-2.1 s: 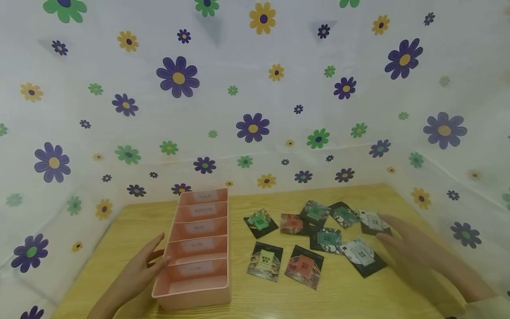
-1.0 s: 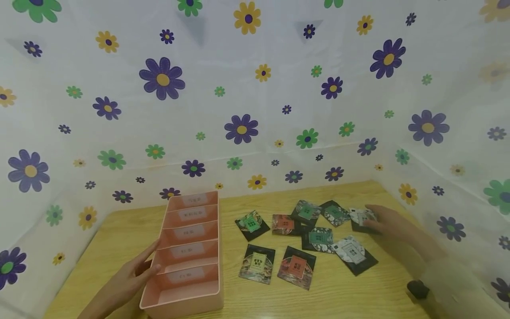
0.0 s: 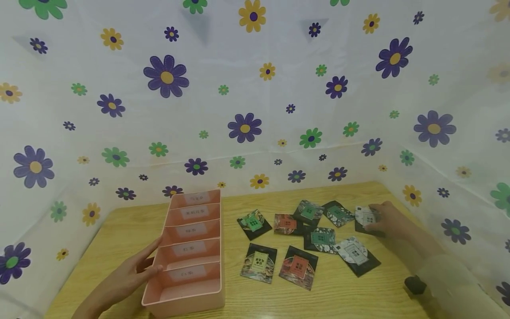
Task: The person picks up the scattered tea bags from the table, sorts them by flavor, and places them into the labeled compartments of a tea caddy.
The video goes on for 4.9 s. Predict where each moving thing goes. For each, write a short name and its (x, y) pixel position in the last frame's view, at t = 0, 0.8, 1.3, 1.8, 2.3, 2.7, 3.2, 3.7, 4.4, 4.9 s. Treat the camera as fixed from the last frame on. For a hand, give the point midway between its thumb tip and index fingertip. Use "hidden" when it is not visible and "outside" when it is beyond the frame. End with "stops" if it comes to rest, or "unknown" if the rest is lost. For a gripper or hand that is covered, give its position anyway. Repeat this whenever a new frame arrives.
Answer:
white and black tea bag: (367, 220) (373, 220) (374, 219) (370, 214) (335, 216) (295, 225) (245, 247) (216, 249) (190, 271) (186, 294)
right hand: (365, 216) (372, 211) (374, 208) (371, 202) (338, 203) (298, 211) (248, 231) (222, 234) (198, 263) (200, 291)

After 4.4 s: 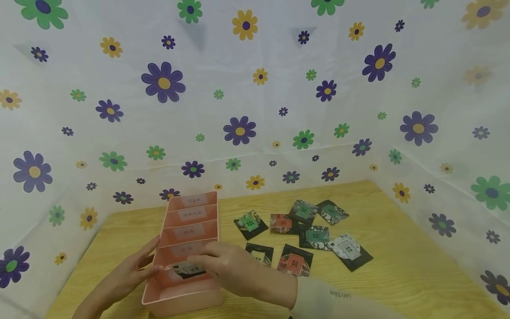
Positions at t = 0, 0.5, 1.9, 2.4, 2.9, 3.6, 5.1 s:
white and black tea bag: (188, 269) (185, 292) (199, 287) stops
right hand: (196, 260) (198, 289) (247, 248) (303, 217) (338, 213) (346, 228) (345, 244)

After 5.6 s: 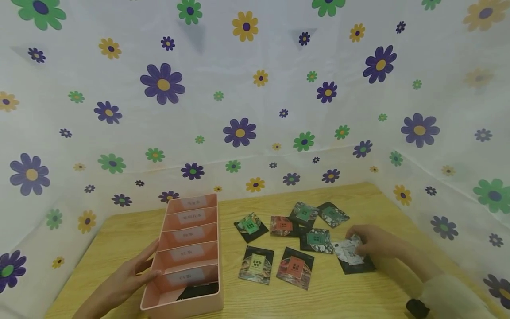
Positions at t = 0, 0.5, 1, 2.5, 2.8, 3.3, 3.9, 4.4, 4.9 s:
white and black tea bag: (354, 255) (356, 251) (341, 244) (253, 249) (223, 252) (204, 255) (189, 292) stops
right hand: (348, 244) (353, 236) (343, 228) (259, 230) (232, 233) (213, 239) (201, 286) (205, 288) (206, 289)

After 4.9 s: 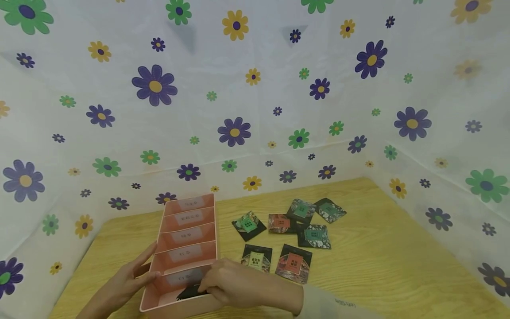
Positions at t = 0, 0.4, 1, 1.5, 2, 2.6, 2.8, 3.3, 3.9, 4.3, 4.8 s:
dark green tea bag: (300, 211) (300, 211) (300, 211) (298, 211) (298, 212) (299, 210) (300, 208) (300, 206) (297, 198) (275, 199) (233, 212)
right hand: (205, 288) (220, 273) (288, 213) (304, 204) (306, 213) (304, 207) (305, 206) (308, 201) (306, 192) (285, 194) (246, 201)

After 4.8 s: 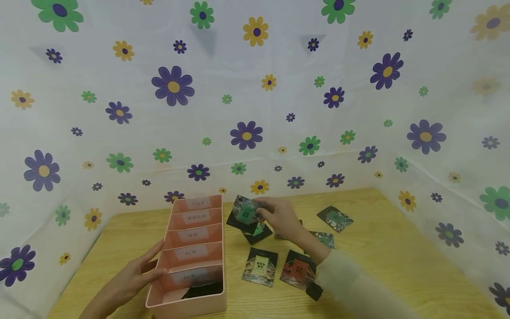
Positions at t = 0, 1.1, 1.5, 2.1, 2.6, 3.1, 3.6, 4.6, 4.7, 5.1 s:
dark green tea bag: (245, 214) (202, 239) (201, 242) hidden hidden hidden hidden hidden hidden hidden
right hand: (255, 204) (216, 236) (216, 239) (216, 240) (218, 239) (244, 222) (280, 211) (286, 223) (286, 219) (288, 216)

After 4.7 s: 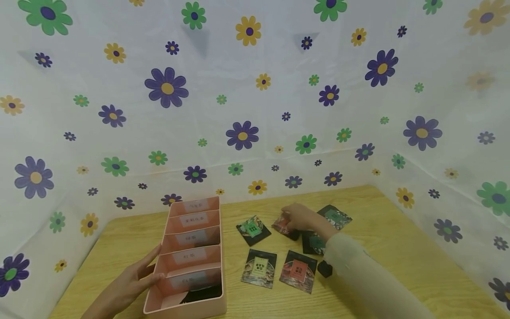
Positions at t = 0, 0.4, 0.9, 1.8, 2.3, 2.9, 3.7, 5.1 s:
red and black tea bag: (286, 227) (288, 226) (292, 224) (297, 218) (278, 221) (253, 225) (204, 242) (202, 267)
right hand: (284, 219) (286, 216) (288, 211) (297, 202) (283, 206) (260, 210) (215, 235) (218, 263)

